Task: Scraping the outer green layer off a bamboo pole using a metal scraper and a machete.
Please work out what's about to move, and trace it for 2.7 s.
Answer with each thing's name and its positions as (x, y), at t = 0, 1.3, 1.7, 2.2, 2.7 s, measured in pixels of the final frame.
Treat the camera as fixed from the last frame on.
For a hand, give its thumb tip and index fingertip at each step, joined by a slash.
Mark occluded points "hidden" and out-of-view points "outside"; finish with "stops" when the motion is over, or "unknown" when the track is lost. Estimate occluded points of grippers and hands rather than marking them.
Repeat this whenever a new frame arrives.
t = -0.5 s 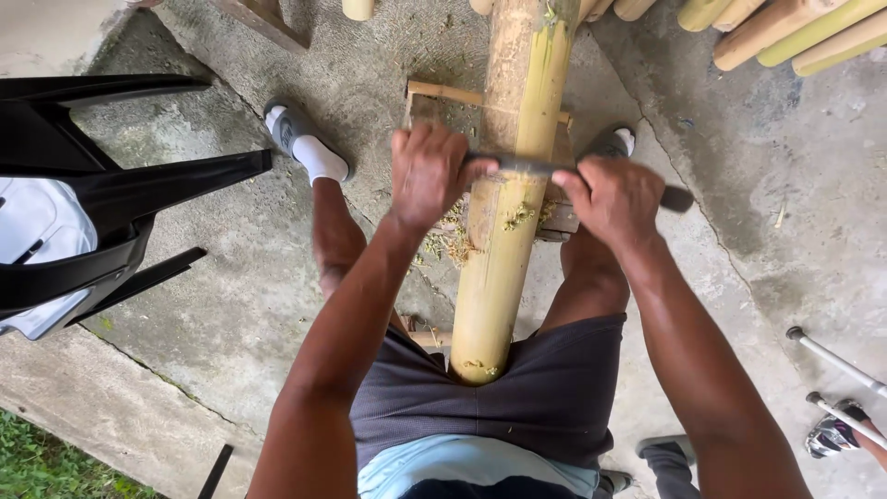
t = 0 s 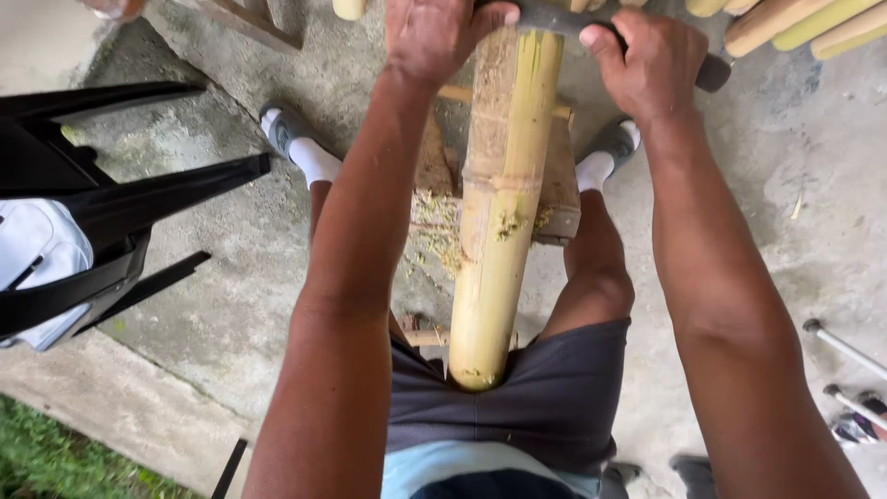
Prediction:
machete with a black handle: (557, 19) (564, 21) (538, 129) (534, 171) (540, 119)
left hand: (521, 8)/(488, 6) (516, 6)/(477, 20) (514, 128)/(462, 121) (507, 160)/(463, 154) (512, 125)/(463, 124)
right hand: (586, 38)/(620, 50) (593, 36)/(615, 40) (559, 136)/(590, 148) (556, 173)/(580, 178) (566, 133)/(591, 154)

